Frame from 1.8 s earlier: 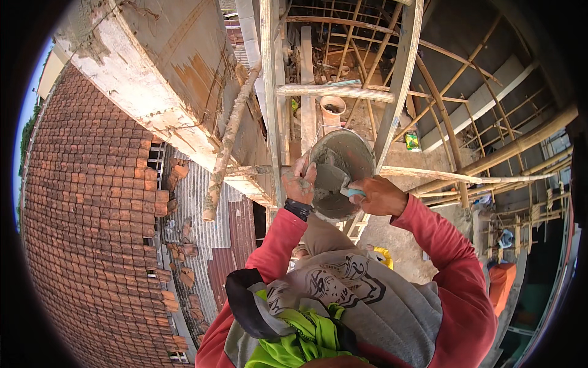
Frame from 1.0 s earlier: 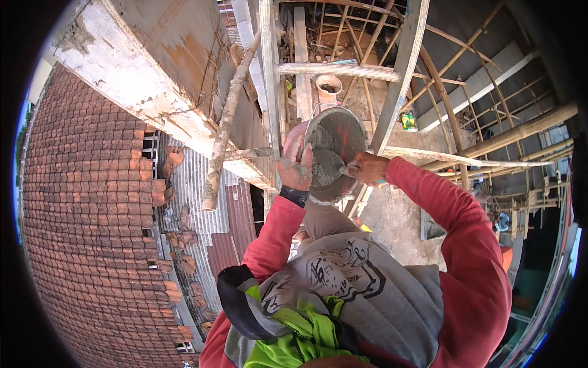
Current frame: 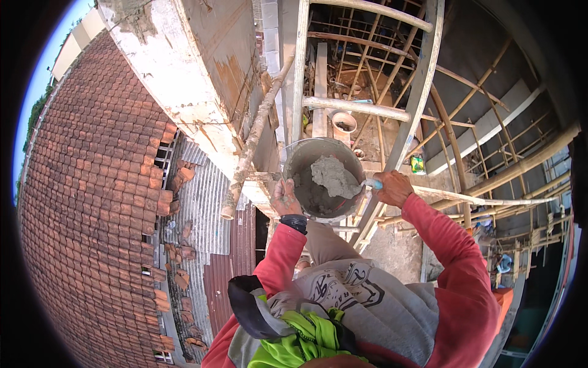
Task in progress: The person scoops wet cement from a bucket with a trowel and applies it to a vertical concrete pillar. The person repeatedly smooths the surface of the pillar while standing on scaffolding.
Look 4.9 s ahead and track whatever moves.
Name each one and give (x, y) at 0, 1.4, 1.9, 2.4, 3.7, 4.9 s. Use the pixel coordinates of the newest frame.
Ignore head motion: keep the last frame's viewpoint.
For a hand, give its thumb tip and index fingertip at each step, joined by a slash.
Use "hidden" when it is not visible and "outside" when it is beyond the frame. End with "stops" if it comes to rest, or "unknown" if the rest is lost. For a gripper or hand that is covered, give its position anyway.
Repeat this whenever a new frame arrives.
trowel with light blue handle: (351, 183) outside (344, 134) (345, 193) (338, 205) outside
cement bucket: (323, 178) (325, 174) (332, 174) (346, 180) (340, 184) (328, 167)
left hand: (288, 180)/(286, 178) (293, 179)/(292, 178) (290, 171)/(294, 174) (324, 160)/(322, 153) (308, 183)/(305, 174) (292, 173)/(293, 173)
right hand: (376, 191)/(373, 182) (164, 6)/outside (367, 166)/(363, 157) (362, 209)/(357, 195) (347, 223)/(343, 208) outside

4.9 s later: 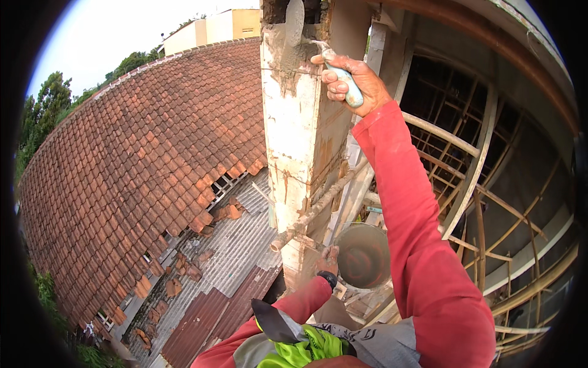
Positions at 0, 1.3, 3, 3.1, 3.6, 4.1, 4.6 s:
trowel with light blue handle: (312, 48) hidden hidden hidden (411, 284) hidden hidden
cement bucket: hidden (356, 327) (356, 327) (356, 327) (356, 327) (356, 327) (366, 355)
left hand: (332, 249)/(333, 250) outside/(425, 366) (344, 327)/(350, 322) (340, 338)/(345, 333) (338, 350)/(339, 346) (337, 350)/(337, 344) (363, 365)/(366, 355)

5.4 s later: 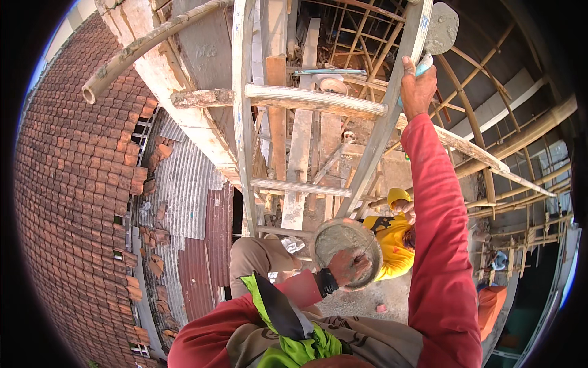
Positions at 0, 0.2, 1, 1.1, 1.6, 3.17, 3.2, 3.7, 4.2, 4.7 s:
trowel with light blue handle: (432, 48) (430, 46) (425, 52) (425, 54) (428, 63) (426, 69) (425, 67) (441, 55) (431, 44) (348, 56)
cement bucket: (345, 253) (318, 262) (316, 52) (312, 41) (316, 30) (305, 60) (303, 62) (304, 72) (304, 65) (307, 65)
left hand: (368, 264)/(358, 265) (354, 260)/(346, 260) outside outside outside (246, 5)/(253, 10) (244, 10)/(251, 16) (238, 25)/(236, 33) (238, 49)/(237, 60) (236, 52)/(241, 63)
right hand: (405, 58)/(420, 67) (400, 57)/(416, 65) (400, 67)/(416, 72) (400, 68)/(415, 74) (400, 76)/(416, 84) (402, 81)/(416, 82) (401, 82)/(415, 84) (414, 73)/(433, 79) (473, 64)/(473, 55) (358, 62)/(361, 60)

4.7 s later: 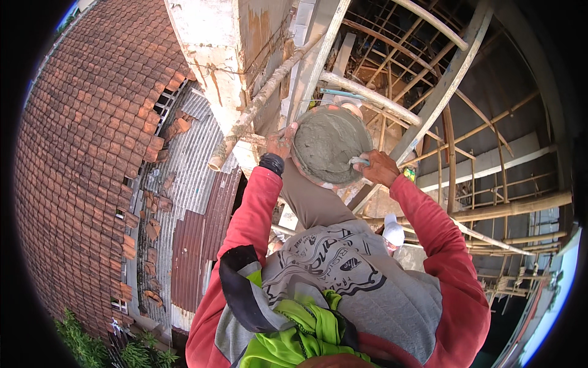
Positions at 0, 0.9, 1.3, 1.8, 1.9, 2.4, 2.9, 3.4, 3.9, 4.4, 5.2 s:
trowel with light blue handle: (355, 161) (316, 87) hidden (365, 111) (373, 133) (357, 148) (355, 97) hidden (366, 105) (341, 155) (359, 150)
left hand: (291, 128)/(291, 130) (292, 136)/(294, 138) (294, 133)/(295, 133) (292, 140)/(293, 141) (291, 141)/(291, 141) (289, 140)/(291, 140) (289, 139)/(289, 137) (287, 138)/(287, 139) (290, 141)/(292, 143) stops
right hand: (357, 170)/(362, 162) (383, 99)/(380, 83) unknown

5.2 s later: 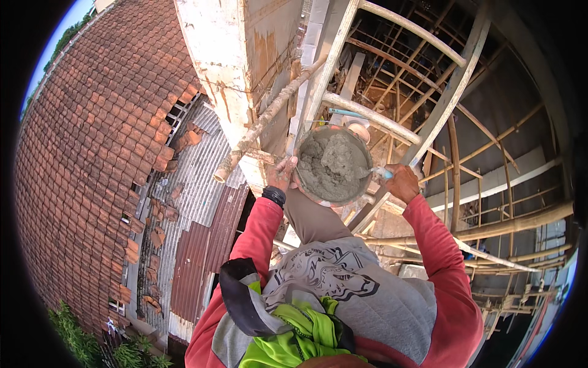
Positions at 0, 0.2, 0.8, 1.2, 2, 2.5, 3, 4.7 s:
trowel with light blue handle: (360, 168) (364, 155) (361, 130) (175, 69) (378, 154) (354, 182) (364, 160) (349, 164)
right hand: (379, 181)/(380, 171) (385, 169)/(385, 160) (387, 146)/(387, 135) (242, 79)/(250, 62) (403, 158)/(403, 150) (367, 190)/(371, 183) (383, 172)/(384, 161) (363, 174)/(366, 170)

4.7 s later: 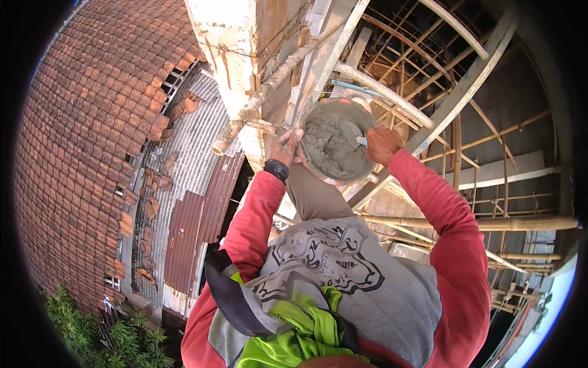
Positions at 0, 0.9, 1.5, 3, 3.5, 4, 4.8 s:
trowel with light blue handle: (356, 138) (380, 125) hidden (341, 153) (363, 154) (374, 94) hidden
right hand: (370, 151)/(373, 147) (408, 147)/(405, 131) unknown

